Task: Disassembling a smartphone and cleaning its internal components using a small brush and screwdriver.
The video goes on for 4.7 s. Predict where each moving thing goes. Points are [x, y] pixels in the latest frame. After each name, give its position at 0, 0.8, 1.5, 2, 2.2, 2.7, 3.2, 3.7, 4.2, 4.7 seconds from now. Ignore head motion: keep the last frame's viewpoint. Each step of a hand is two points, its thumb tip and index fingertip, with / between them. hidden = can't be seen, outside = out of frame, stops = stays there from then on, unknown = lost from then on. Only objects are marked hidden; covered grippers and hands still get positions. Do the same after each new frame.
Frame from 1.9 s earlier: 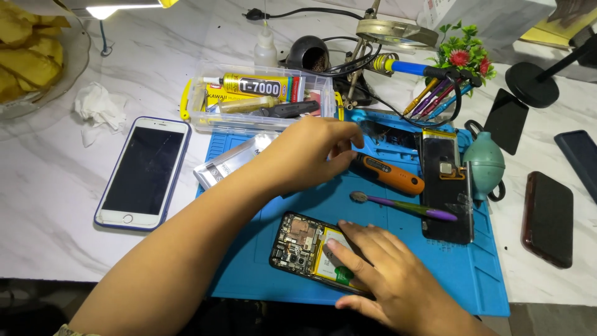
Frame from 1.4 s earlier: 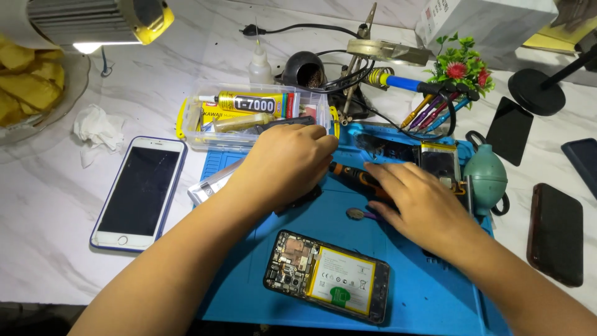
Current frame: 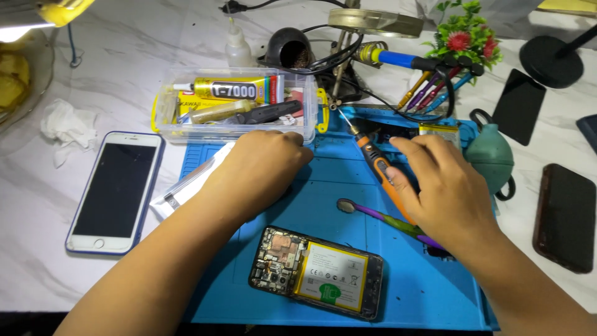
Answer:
purple and green toothbrush: [390, 221] [390, 221] [375, 234] [389, 231] stops
left hand: [279, 166]/[289, 168] [287, 133]/[279, 132] [179, 94]/[192, 90] [159, 63]/[162, 66] [127, 48]/[133, 52] [190, 55]/[180, 69] [295, 145]/[293, 142] [299, 142]/[295, 140] [295, 141]/[293, 143] [290, 139]/[287, 137]
right hand: [393, 169]/[395, 141] [430, 171]/[423, 159] [371, 237]/[363, 226] [387, 211]/[374, 201] [387, 205]/[376, 194] [490, 128]/[486, 126] [591, 104]/[578, 99] [506, 136]/[475, 122] [533, 134]/[533, 135] [483, 145]/[490, 120]

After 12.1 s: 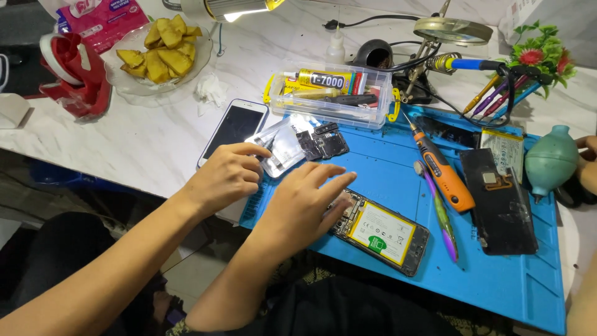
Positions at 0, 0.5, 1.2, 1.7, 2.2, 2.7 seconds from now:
dark metal precision screwdriver: hidden hidden [394, 125] [452, 131] [478, 111] [540, 100]
left hand: [347, 201]/[354, 177] [304, 161]/[320, 136] [402, 133]/[395, 113] [434, 128]/[425, 115] [384, 105]/[386, 104] [355, 142]/[348, 116]

